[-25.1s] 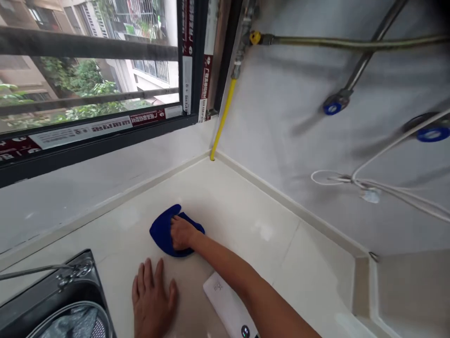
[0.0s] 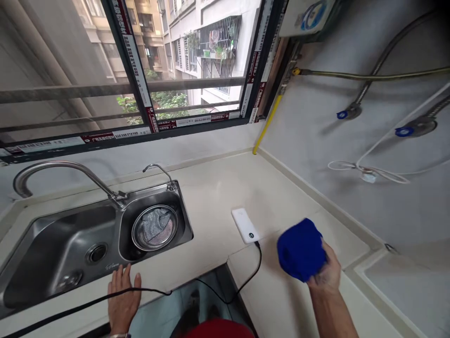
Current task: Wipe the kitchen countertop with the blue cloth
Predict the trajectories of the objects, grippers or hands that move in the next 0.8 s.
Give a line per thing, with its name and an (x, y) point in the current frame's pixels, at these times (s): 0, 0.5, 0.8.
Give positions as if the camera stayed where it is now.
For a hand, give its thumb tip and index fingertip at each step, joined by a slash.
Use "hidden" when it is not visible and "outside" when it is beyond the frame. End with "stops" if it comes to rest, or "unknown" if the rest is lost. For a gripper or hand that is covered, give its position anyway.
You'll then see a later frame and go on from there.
blue cloth: (301, 250) (213, 250) (210, 239)
right hand: (321, 241)/(307, 237) (210, 260)/(209, 251) (206, 247)/(206, 239)

